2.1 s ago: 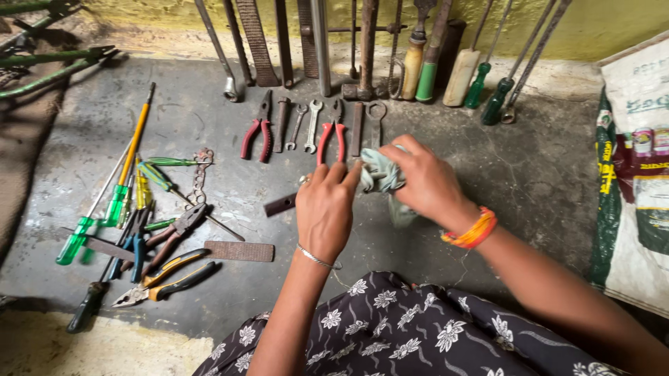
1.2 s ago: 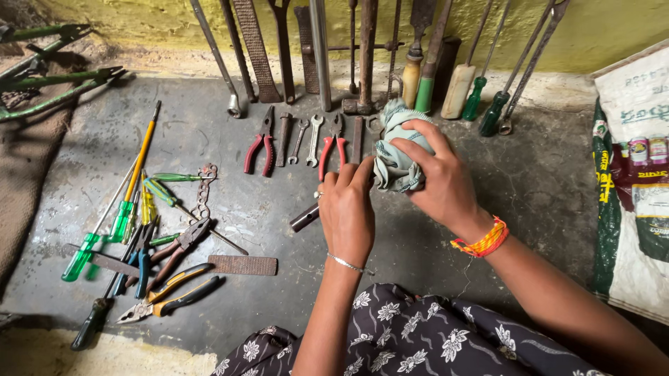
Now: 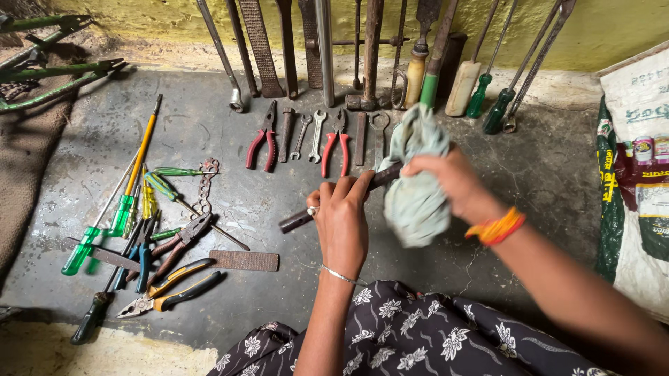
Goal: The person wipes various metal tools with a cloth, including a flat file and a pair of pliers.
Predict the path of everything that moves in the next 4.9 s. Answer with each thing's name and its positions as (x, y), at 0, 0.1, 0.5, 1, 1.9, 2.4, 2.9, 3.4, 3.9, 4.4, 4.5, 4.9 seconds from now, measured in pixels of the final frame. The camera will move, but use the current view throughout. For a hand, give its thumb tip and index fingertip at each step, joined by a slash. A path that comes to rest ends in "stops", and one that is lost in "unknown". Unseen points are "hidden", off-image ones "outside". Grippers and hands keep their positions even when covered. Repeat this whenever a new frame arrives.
pale green cloth: (417, 180) (400, 171) (417, 200) (397, 183) (388, 190) (386, 192) (389, 194) (401, 189) (417, 191) (379, 198) (385, 178) (331, 179)
long dark metal bar: (345, 196) (348, 199) (344, 198) (378, 170) (369, 185) (363, 188) (362, 187) (352, 189) (342, 181) (330, 205) (320, 213) (299, 209)
left hand: (358, 196)/(369, 170) (366, 195)/(370, 171) (358, 200)/(369, 171) (375, 194)/(372, 163) (363, 188)/(369, 164) (364, 183)/(358, 169) (366, 186)/(350, 179) (304, 189)/(302, 185) (294, 192)/(290, 181) (346, 192)/(339, 168) (349, 194)/(340, 170) (326, 198)/(332, 192)
right hand: (410, 170)/(407, 152) (399, 186)/(405, 152) (413, 185)/(408, 175) (387, 182)/(382, 165) (375, 197)/(374, 169) (372, 198)/(377, 176) (380, 203)/(384, 176) (400, 201)/(399, 167) (411, 179)/(411, 167) (406, 201)/(372, 172) (374, 183)/(366, 141) (362, 191)/(335, 158)

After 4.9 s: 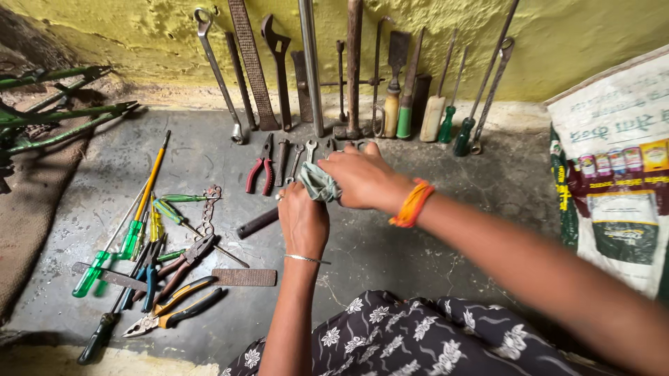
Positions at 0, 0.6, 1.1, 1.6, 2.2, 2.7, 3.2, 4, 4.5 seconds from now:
pale green cloth: (319, 183) (356, 181) (377, 181) (374, 162) (344, 180) (355, 182) (378, 188) (325, 201) (347, 220)
long dark metal bar: (293, 209) (313, 200) (309, 180) (318, 172) (333, 166) (320, 173) (317, 177) (325, 200) (326, 209)
left hand: (316, 199)/(320, 193) (332, 200)/(339, 175) (337, 181)/(343, 174) (331, 174)/(330, 155) (346, 172)/(343, 163) (305, 178)/(310, 170) (303, 180)/(302, 171) (307, 211)/(305, 199) (300, 213)/(304, 206)
right hand: (346, 192)/(322, 165) (383, 204)/(350, 173) (380, 187)/(373, 178) (370, 149)/(363, 137) (355, 190)/(342, 147) (379, 178)/(360, 155) (369, 177)/(374, 173) (352, 205)/(318, 175) (354, 225)/(337, 192)

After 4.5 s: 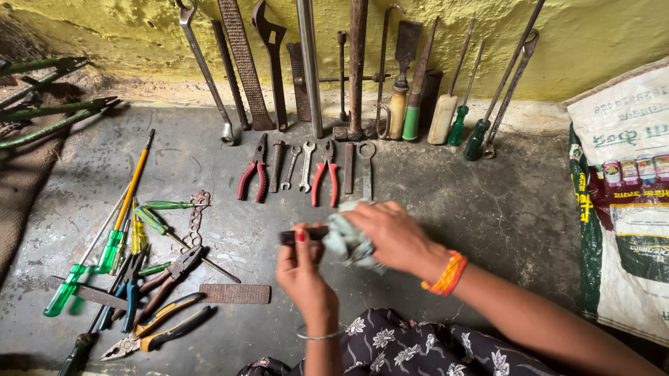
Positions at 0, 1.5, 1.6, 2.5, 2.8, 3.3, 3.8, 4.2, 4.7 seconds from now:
pale green cloth: (350, 238) (395, 246) (401, 239) stops
long dark metal bar: (329, 233) (358, 173) (365, 170) (528, 121) (552, 110) (555, 92) (543, 90) (539, 91) (537, 91)
left hand: (300, 238)/(304, 229) (366, 190)/(350, 167) (374, 187)/(358, 164) (484, 167)/(493, 122) (491, 165)/(500, 117) (487, 165)/(496, 120) (482, 167)/(489, 121) (481, 166)/(488, 122) (477, 170)/(484, 124)
right hand: (361, 250)/(341, 215) (386, 247)/(382, 204) (387, 205)/(387, 184) (514, 133)/(517, 135) (536, 119)/(540, 123) (540, 98)/(542, 101) (533, 97)/(540, 98) (529, 97)/(537, 101) (527, 99)/(536, 98)

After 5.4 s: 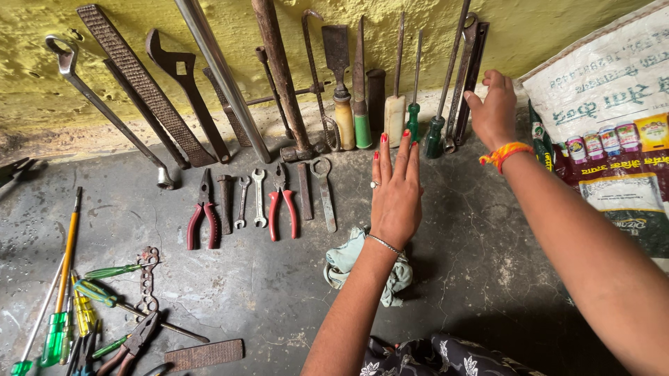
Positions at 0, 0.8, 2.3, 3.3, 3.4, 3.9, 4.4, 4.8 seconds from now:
pale green cloth: (366, 266) (366, 266) (366, 266) (366, 266) (366, 266) (366, 266) (366, 266) (348, 272)
rusty brown-handled pliers: (131, 347) (131, 347) (131, 347) (133, 354) (132, 354) (114, 350) (174, 305) (227, 259)
left hand: (418, 189)/(412, 143) (336, 226)/(315, 185) outside outside/(87, 363) outside/(86, 367) outside/(68, 368) (157, 336)/(123, 323) (205, 298)/(194, 282)
right hand: (468, 94)/(485, 76) (348, 190)/(354, 154) (166, 374)/(126, 354) (185, 364)/(153, 353) (186, 359)/(154, 351) (200, 362)/(171, 347) (254, 320)/(230, 285) (357, 325)/(304, 301)

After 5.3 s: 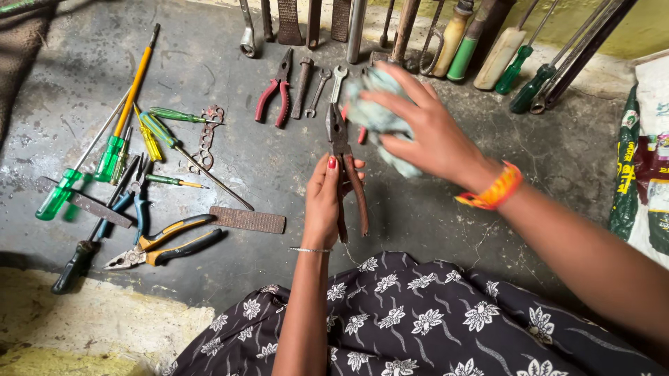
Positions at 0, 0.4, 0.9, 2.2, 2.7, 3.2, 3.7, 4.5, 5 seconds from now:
pale green cloth: (382, 117) (352, 183) (326, 164) (361, 166) (395, 171) (406, 165) (408, 163) (382, 161) (353, 178)
rusty brown-handled pliers: (344, 167) (316, 162) (308, 171) (327, 170) (318, 163) (317, 166) (319, 160) (342, 165) (336, 173)
left hand: (332, 161)/(349, 155) (305, 162)/(319, 151) (305, 169)/(309, 151) (325, 172)/(323, 167) (306, 167)/(307, 153) (297, 170)/(294, 153) (291, 173)/(286, 153) (325, 173)/(327, 160) (312, 174)/(317, 160)
right hand: (387, 145)/(370, 105) (361, 211)/(330, 177) (347, 194)/(319, 158) (367, 194)/(361, 137) (398, 180)/(389, 136) (395, 163)/(394, 147) (415, 140)/(400, 137) (400, 172)/(382, 146) (390, 186)/(355, 157)

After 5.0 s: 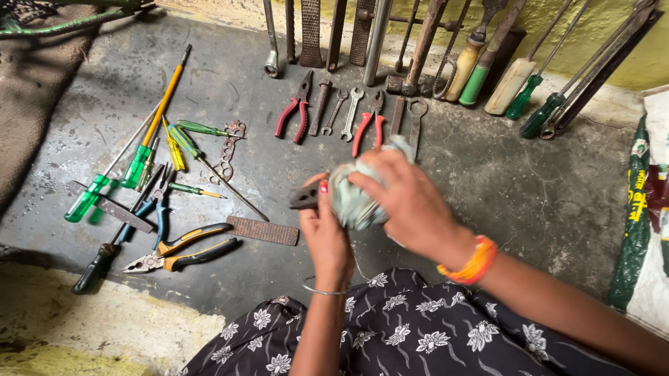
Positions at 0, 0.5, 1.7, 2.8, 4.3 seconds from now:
pale green cloth: (361, 191) (445, 157) (378, 198) (367, 200) (372, 202)
rusty brown-handled pliers: (345, 186) (335, 177) (363, 190) (369, 205) (369, 201)
left hand: (321, 186)/(327, 173) (304, 186)/(310, 175) (343, 185)/(350, 178) (355, 203)/(353, 187) (358, 207)/(358, 191)
right hand: (396, 201)/(363, 171) (453, 161)/(441, 132) (405, 215)/(374, 170) (394, 215)/(362, 172) (403, 204)/(365, 176)

